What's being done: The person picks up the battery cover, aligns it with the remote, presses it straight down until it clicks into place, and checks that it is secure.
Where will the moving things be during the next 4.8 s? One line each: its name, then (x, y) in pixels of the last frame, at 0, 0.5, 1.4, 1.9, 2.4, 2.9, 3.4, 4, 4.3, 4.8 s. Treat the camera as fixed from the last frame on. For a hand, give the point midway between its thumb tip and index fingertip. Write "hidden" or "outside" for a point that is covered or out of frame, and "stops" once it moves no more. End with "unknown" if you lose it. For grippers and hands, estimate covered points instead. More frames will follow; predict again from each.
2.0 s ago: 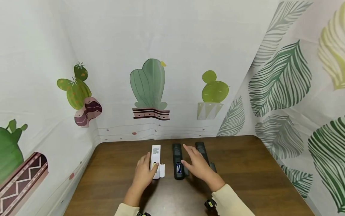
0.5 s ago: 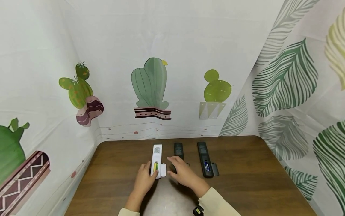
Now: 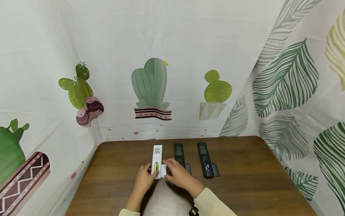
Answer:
right hand: (165, 169) (164, 171) (164, 171) (164, 171) (164, 171) (164, 171) (163, 170) (165, 168) (167, 166) (167, 161)

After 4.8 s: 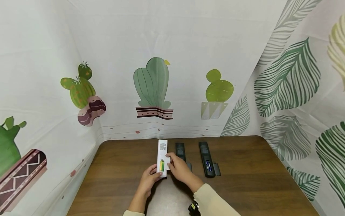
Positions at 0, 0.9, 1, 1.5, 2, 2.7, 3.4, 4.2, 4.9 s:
white battery cover: (168, 163) (164, 165) (163, 165) (163, 165) stops

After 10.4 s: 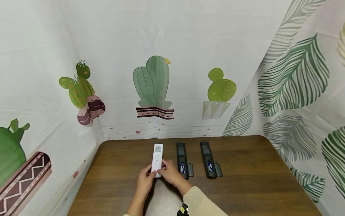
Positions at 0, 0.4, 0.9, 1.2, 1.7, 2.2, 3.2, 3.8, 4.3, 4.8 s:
left hand: (155, 169) (154, 170) (154, 170) (153, 170) (153, 170) (152, 169) (155, 165) (159, 164) (161, 164) (163, 164)
right hand: (160, 166) (160, 167) (160, 167) (160, 167) (160, 167) (160, 167) (165, 162) (170, 159) (176, 158) (181, 157)

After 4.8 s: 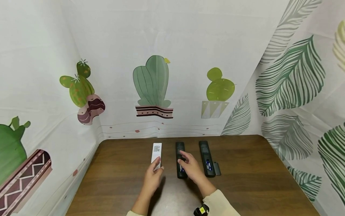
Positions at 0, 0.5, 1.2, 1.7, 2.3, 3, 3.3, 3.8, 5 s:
left hand: (162, 163) (165, 163) (167, 166) (170, 167) (173, 169) (175, 169) (177, 169) stops
right hand: (180, 156) (186, 157) (189, 159) (189, 161) (190, 161) (188, 162) stops

